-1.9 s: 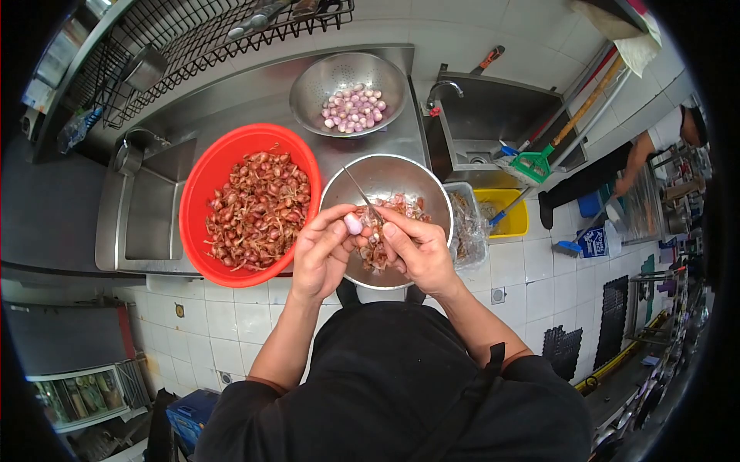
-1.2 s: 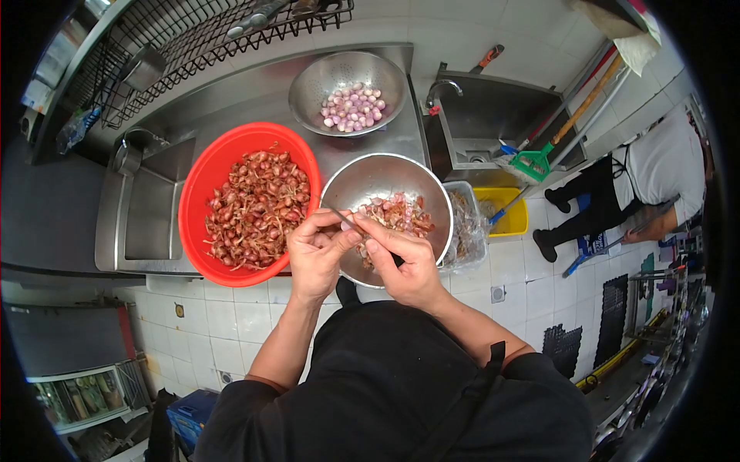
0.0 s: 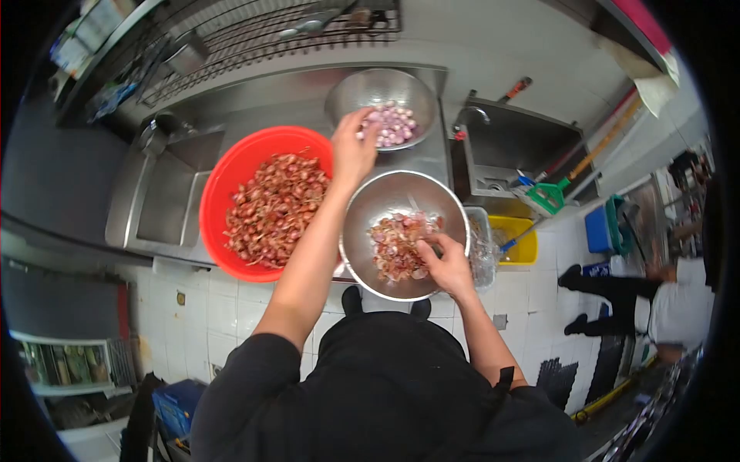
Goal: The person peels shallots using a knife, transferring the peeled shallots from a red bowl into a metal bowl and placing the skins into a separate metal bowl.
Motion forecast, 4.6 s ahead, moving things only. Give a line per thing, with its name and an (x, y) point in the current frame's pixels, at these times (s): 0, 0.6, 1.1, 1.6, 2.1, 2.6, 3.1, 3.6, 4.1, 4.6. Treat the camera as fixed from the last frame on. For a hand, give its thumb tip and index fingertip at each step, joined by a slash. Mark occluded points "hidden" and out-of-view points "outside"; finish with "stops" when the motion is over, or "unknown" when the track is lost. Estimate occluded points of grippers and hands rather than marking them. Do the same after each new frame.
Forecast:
black-handled paring knife: (423, 225) (418, 242) (411, 235) (400, 238) (414, 229) (414, 238) (394, 240) (410, 228) (394, 240) (418, 217)
small shallot: hidden hidden (321, 193) (387, 232) (390, 226) (372, 223) (382, 230) (391, 225) (385, 229) (377, 224)
left hand: (378, 123)/(365, 105) (309, 201)/(309, 195) (315, 195)/(321, 183) (387, 234)/(382, 218) (373, 221)/(383, 202) (359, 220)/(364, 208) (377, 231)/(376, 211) (388, 234)/(385, 213) (384, 233)/(383, 213) (367, 224)/(378, 204)
right hand: (421, 239)/(422, 235) (413, 253)/(417, 243) (415, 242)/(412, 229) (406, 249)/(404, 220) (421, 236)/(404, 220) (424, 240)/(422, 227) (401, 252)/(400, 221) (415, 236)/(406, 220) (406, 253)/(401, 222) (425, 231)/(416, 216)

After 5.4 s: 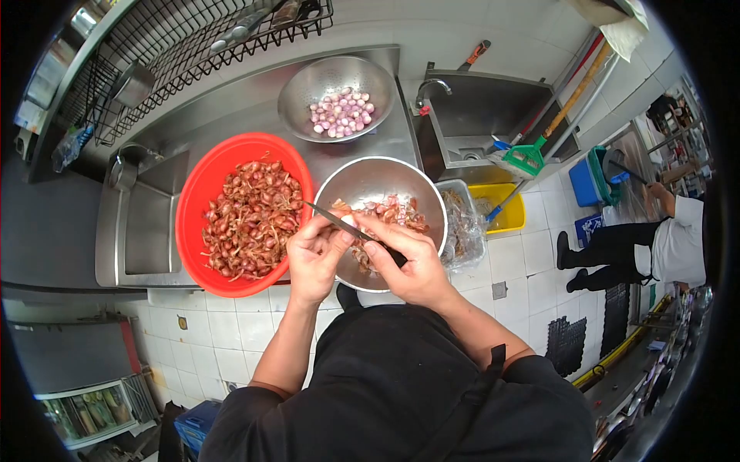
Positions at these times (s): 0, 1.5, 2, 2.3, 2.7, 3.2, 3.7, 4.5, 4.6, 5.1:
black-handled paring knife: (356, 232) (359, 230) (387, 223) (403, 230) (417, 223) (391, 228) (355, 208) (354, 210) (349, 230) (371, 209)
small shallot: (347, 222) (348, 222) (366, 224) (388, 231) (403, 235) (371, 228) (339, 210) (328, 221) (329, 225) (323, 226)
left hand: (349, 230)/(344, 206) (348, 230)/(346, 210) (366, 233)/(361, 204) (391, 235)/(384, 213) (403, 242)/(387, 214) (373, 233)/(364, 208) (334, 213)/(332, 190) (327, 228)/(324, 205) (328, 231)/(325, 209) (314, 230)/(320, 208)
right hand: (371, 242)/(362, 213) (373, 242)/(361, 212) (396, 240)/(379, 217) (416, 239)/(401, 216) (434, 231)/(413, 217) (407, 237)/(391, 208) (365, 219)/(356, 200) (369, 224)/(361, 206) (359, 239)/(352, 211) (376, 217)/(367, 201)

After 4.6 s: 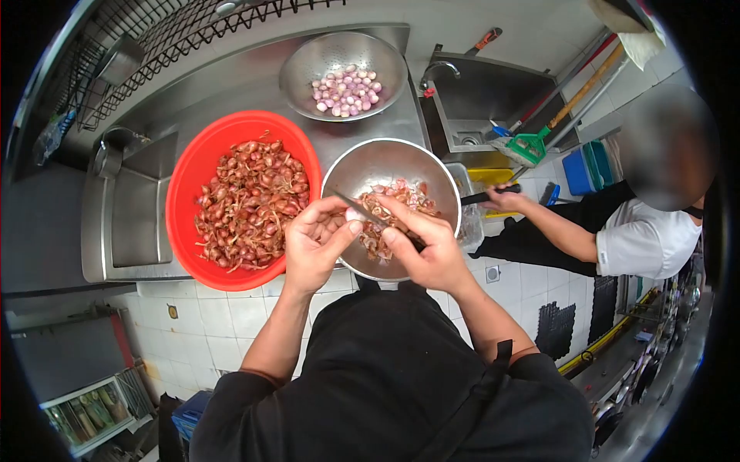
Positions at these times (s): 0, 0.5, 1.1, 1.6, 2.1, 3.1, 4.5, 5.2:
black-handled paring knife: (378, 221) (399, 197) (370, 226) (393, 190) (376, 219) (407, 203) (405, 222) (380, 207)
small shallot: (355, 215) (347, 216) (361, 214) (355, 214) (367, 217) (334, 103) hidden hidden
small shallot: hidden hidden hidden hidden hidden hidden (300, 174) (373, 219)
left hand: (354, 221)/(350, 197) (338, 221)/(343, 195) (360, 221)/(354, 190) (352, 218)/(351, 194) (367, 221)/(365, 199) (310, 94)/(330, 98) (306, 178)/(301, 165) (379, 223)/(374, 207)
right hand: (390, 231)/(382, 200) (405, 207)/(393, 189) (384, 235)/(378, 205) (403, 211)/(394, 192) (388, 232)/(380, 202) (411, 214)/(410, 217) (403, 228)/(399, 211) (393, 227)/(387, 193)

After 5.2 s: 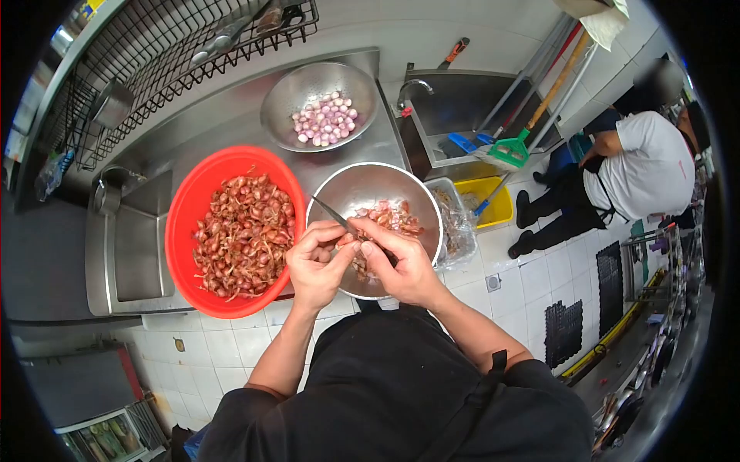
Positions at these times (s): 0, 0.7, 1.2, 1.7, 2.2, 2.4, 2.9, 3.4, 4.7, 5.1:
black-handled paring knife: (350, 229) (367, 229) (385, 221) (368, 241) (356, 230) (353, 223) (369, 214) (374, 227) (374, 201) (380, 219)
small shallot: (347, 240) (359, 236) (334, 213) (333, 225) (345, 225) (348, 222) (339, 212) (330, 210) (339, 216) (337, 219)
left hand: (354, 243)/(347, 229) (357, 244)/(354, 234) (320, 220)/(326, 198) (334, 228)/(325, 212) (344, 230)/(332, 216) (345, 227)/(330, 212) (326, 214)/(334, 197) (319, 214)/(327, 194) (334, 217)/(337, 193) (335, 223)/(334, 203)
right hand: (364, 246)/(357, 215) (381, 238)/(366, 222) (394, 218)/(387, 212) (365, 249)/(361, 215) (363, 244)/(358, 210) (361, 235)/(357, 207) (376, 212)/(357, 206) (374, 233)/(369, 205) (381, 213)/(375, 197) (382, 223)/(379, 208)

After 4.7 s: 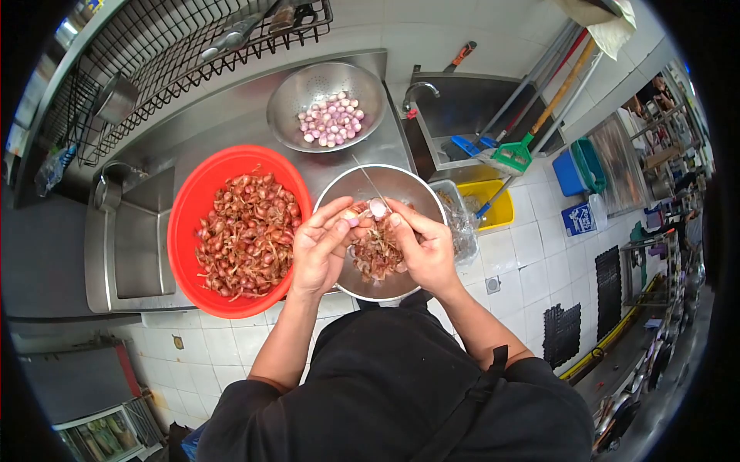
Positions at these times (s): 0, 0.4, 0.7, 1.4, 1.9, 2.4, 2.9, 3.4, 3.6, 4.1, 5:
black-handled paring knife: (385, 204) (389, 222) (371, 234) (377, 221) (359, 241) (380, 233) (392, 235) (416, 242) (423, 241) (396, 224) (395, 234)
small shallot: (350, 218) (347, 221) (354, 226) (345, 224) (346, 228) (350, 233) (362, 235) (400, 242) (404, 242) (379, 227) hidden
left hand: (345, 220)/(348, 195) (345, 226)/(345, 205) (352, 231)/(348, 208) (335, 221)/(347, 204) (349, 231)/(349, 218) (343, 230)/(347, 219) (356, 239)/(356, 219) (402, 245)/(397, 224) (407, 244)/(401, 225) (373, 230)/(365, 205) (276, 229)/(280, 220)
right hand: (392, 217)/(386, 200) (392, 226)/(388, 211) (375, 239)/(366, 213) (390, 229)/(387, 216) (372, 252)/(363, 218) (387, 240)/(374, 216) (401, 242)/(389, 229) (431, 250)/(416, 227) (437, 247)/(423, 223) (406, 229)/(389, 216) (393, 241)/(397, 223)

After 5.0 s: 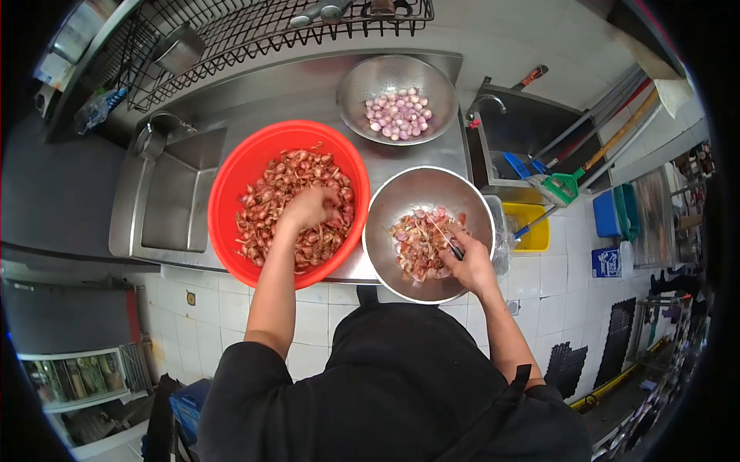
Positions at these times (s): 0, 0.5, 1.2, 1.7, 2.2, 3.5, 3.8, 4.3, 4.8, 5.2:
black-handled paring knife: (447, 240) (420, 236) (447, 225) (446, 230) (434, 232) (453, 211) (438, 220) (425, 237) (433, 241) (434, 228)
small shallot: hidden (392, 227) (438, 232) (409, 213) (419, 221) (419, 216) (408, 222) (414, 228) stops
left hand: (329, 210)/(335, 203) (386, 220)/(384, 209) (434, 238)/(434, 228) (396, 215)/(400, 194) (416, 223)/(407, 210) (402, 211)/(414, 201) (391, 211)/(407, 202) (413, 232)/(408, 210) (412, 232)/(410, 210) (417, 236)/(414, 212)
right hand: (444, 247)/(451, 230) (434, 251)/(426, 225) (462, 232)/(449, 220) (454, 233)/(450, 225) (441, 244)/(442, 210) (461, 222)/(450, 213) (449, 240)/(444, 222) (435, 250)/(429, 223) (441, 247)/(432, 221) (446, 243)/(432, 223)

